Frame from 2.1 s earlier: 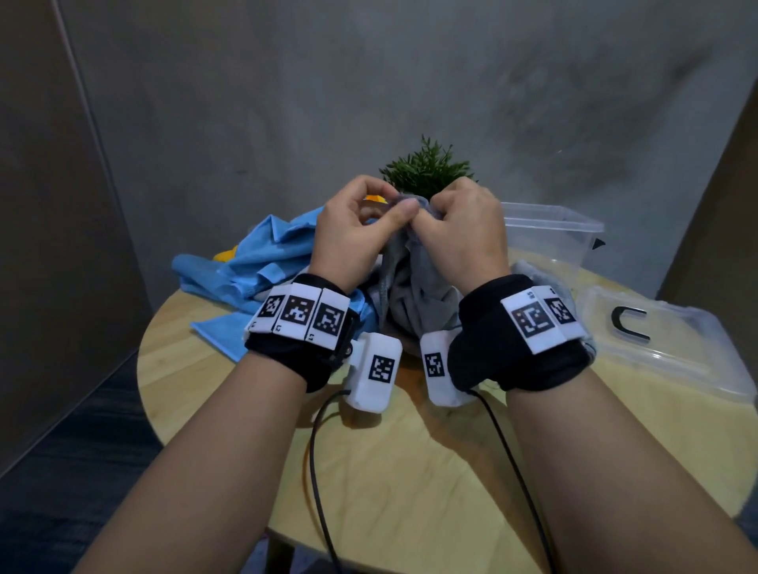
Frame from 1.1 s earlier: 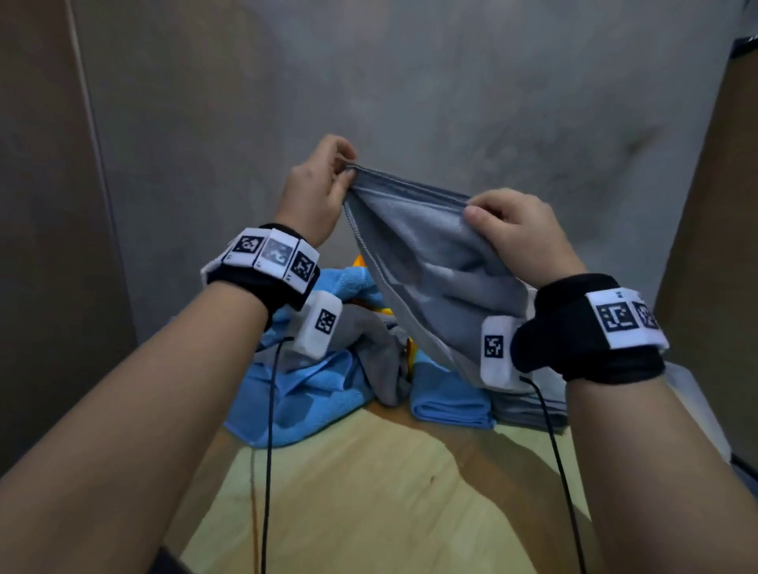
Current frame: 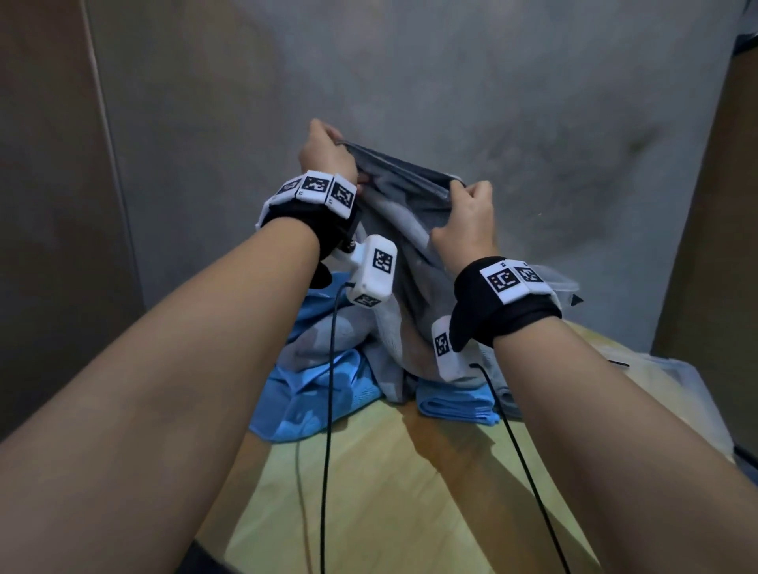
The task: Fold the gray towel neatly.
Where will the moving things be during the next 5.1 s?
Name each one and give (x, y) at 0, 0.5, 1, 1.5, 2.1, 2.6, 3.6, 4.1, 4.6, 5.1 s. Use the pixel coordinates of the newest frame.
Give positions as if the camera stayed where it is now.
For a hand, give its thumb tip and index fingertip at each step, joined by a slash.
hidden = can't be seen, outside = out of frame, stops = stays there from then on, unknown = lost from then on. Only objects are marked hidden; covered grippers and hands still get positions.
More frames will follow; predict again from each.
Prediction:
gray towel: (409, 249) (332, 248) (365, 294) (367, 274) (366, 248) (399, 279) (360, 302) (372, 308) (386, 283) (386, 293)
left hand: (328, 149)/(338, 139) (295, 139)/(305, 136) (382, 184)/(384, 136) (318, 275)/(298, 268) (279, 228)/(292, 221) (354, 279)/(364, 253) (302, 287)/(300, 274) (290, 289)/(290, 282) (275, 215)/(279, 222) (257, 220)/(275, 222)
right hand: (447, 223)/(447, 203) (404, 213)/(412, 184) (384, 172)/(379, 175) (443, 203)/(444, 214) (433, 221)/(436, 231) (465, 229)/(480, 235) (415, 282)/(431, 276) (478, 260)/(477, 271) (509, 238)/(511, 244) (518, 252)/(513, 255)

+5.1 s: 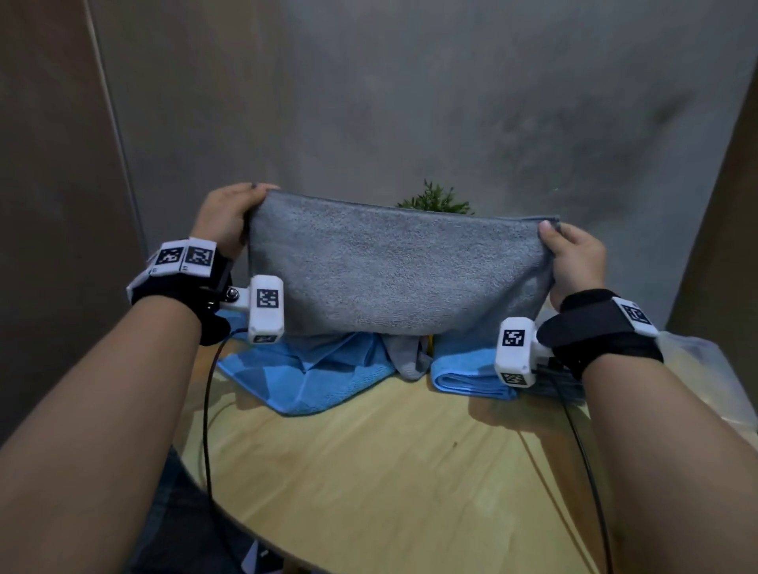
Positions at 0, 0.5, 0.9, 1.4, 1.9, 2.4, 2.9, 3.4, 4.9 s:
gray towel: (400, 267) (402, 278) (402, 281) (402, 275) (414, 312) (412, 318) (412, 321) (428, 292) (400, 195)
left hand: (267, 191)/(286, 192) (276, 211)/(281, 199) (270, 216)/(269, 199) (267, 197)/(272, 182) (381, 229)/(385, 212) (409, 257)/(410, 246) (418, 260)/(418, 255) (426, 236)/(434, 220) (342, 132)/(355, 130)
right hand: (539, 225)/(534, 228) (538, 229)/(542, 239) (541, 233)/(538, 225) (535, 221)/(540, 229) (451, 245)/(455, 249) (424, 268)/(417, 262) (413, 260)/(426, 266) (450, 198)/(433, 241) (455, 185)/(451, 181)

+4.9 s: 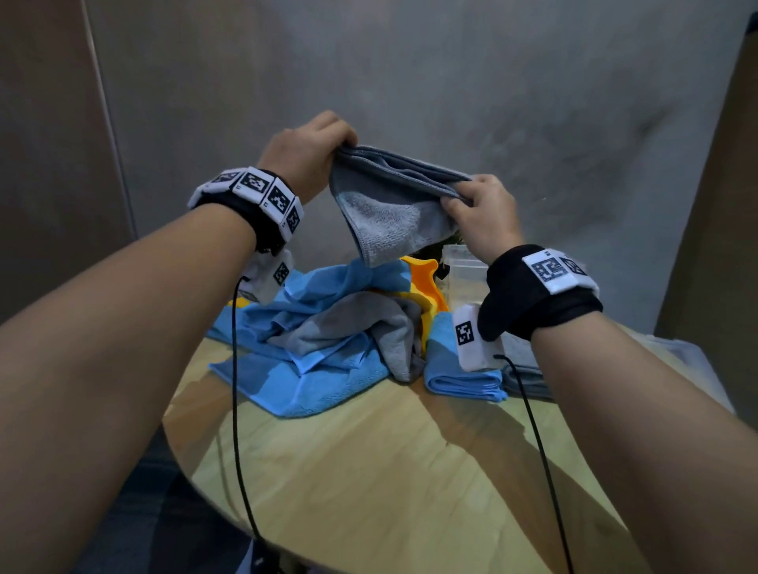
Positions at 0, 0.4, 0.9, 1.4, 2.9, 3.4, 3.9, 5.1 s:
gray towel: (393, 204) (389, 196) (387, 241) (421, 285) (408, 263) (422, 290) (413, 285) (418, 348)
left hand: (338, 143)/(349, 142) (336, 134)/(347, 135) (329, 187)/(349, 180) (357, 242)/(379, 237) (396, 181)/(391, 175) (392, 196)/(384, 217) (375, 193)/(375, 206) (363, 279)/(370, 290)
right hand: (445, 194)/(442, 190) (440, 197)/(436, 187) (445, 235)/(434, 223) (466, 262)/(464, 263) (446, 253)/(449, 263) (471, 263)/(460, 263) (459, 248)/(478, 246) (466, 309)/(460, 293)

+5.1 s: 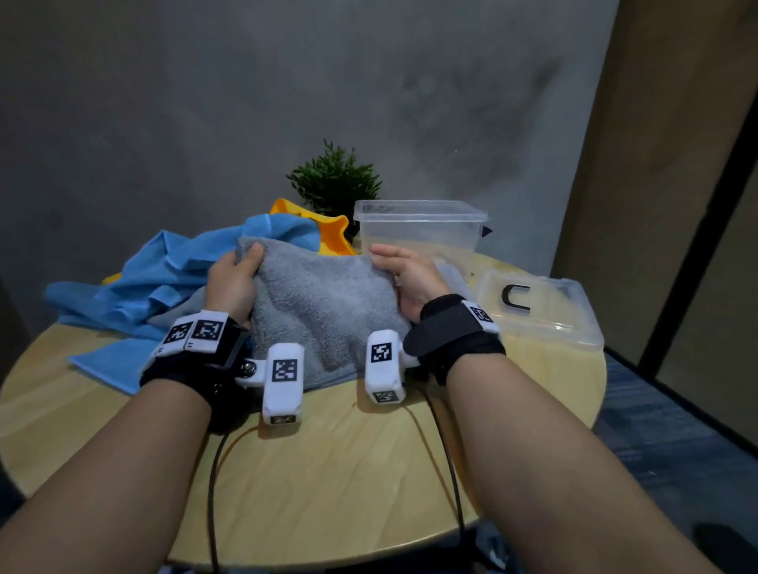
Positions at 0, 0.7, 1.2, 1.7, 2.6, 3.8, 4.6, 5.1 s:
gray towel: (327, 310) (327, 309) (323, 309) (328, 305) (321, 303) (334, 278) (348, 269) (333, 271)
left hand: (257, 239)/(268, 251) (264, 241)/(275, 250) (263, 239)/(275, 248) (269, 240)/(278, 241) (263, 229)/(274, 221) (283, 258)/(282, 243) (289, 256)/(244, 212) (277, 250)/(275, 224)
right hand: (372, 264)/(367, 249) (389, 285)/(373, 252) (385, 282)/(371, 251) (382, 261)/(387, 243) (366, 242)/(366, 249) (389, 250)/(406, 206) (411, 235)/(410, 216) (381, 247)/(388, 224)

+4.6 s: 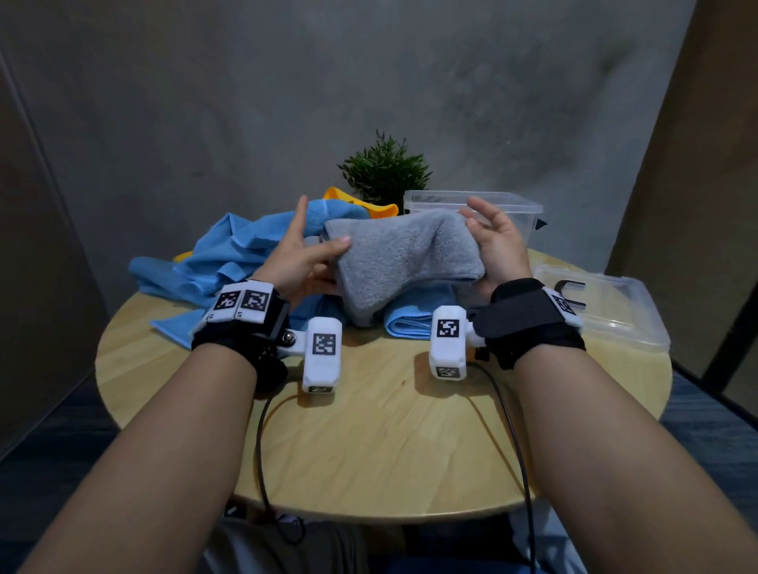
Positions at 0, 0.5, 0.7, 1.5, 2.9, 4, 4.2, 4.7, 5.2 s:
gray towel: (400, 254) (386, 256) (384, 254) (396, 235) (399, 237) (446, 229) (432, 241) (425, 198) (430, 226)
left hand: (346, 239)/(304, 197) (334, 233)/(333, 208) (328, 238)/(313, 198) (343, 225)/(325, 219) (376, 228)/(368, 211) (426, 190)/(435, 192) (398, 187)/(422, 210) (426, 201)/(409, 166) (407, 179)/(380, 118)
right hand: (465, 223)/(466, 203) (435, 234)/(442, 211) (439, 252)/(446, 209) (460, 198)/(474, 176) (443, 231)/(440, 237) (454, 225)/(448, 216) (450, 256)/(453, 206) (433, 167)/(430, 164) (440, 175)/(458, 176)

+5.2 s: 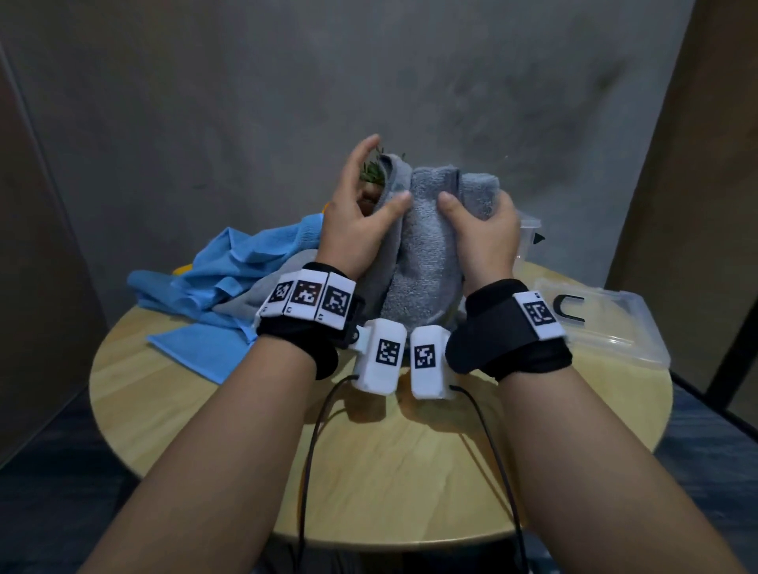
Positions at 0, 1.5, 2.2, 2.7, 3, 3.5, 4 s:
gray towel: (426, 243) (423, 243) (397, 239) (397, 248) (398, 247) (396, 249) (386, 257)
left hand: (403, 197)/(377, 137) (357, 187)/(342, 148) (313, 163)/(317, 157) (342, 244)/(351, 185) (329, 239)/(358, 184) (331, 195)/(323, 161) (358, 202)/(356, 172)
right hand: (436, 192)/(454, 193) (484, 179)/(501, 169) (460, 167)/(463, 147) (446, 212)/(447, 190) (459, 204)/(445, 190) (443, 203)/(449, 171) (387, 217)/(389, 168)

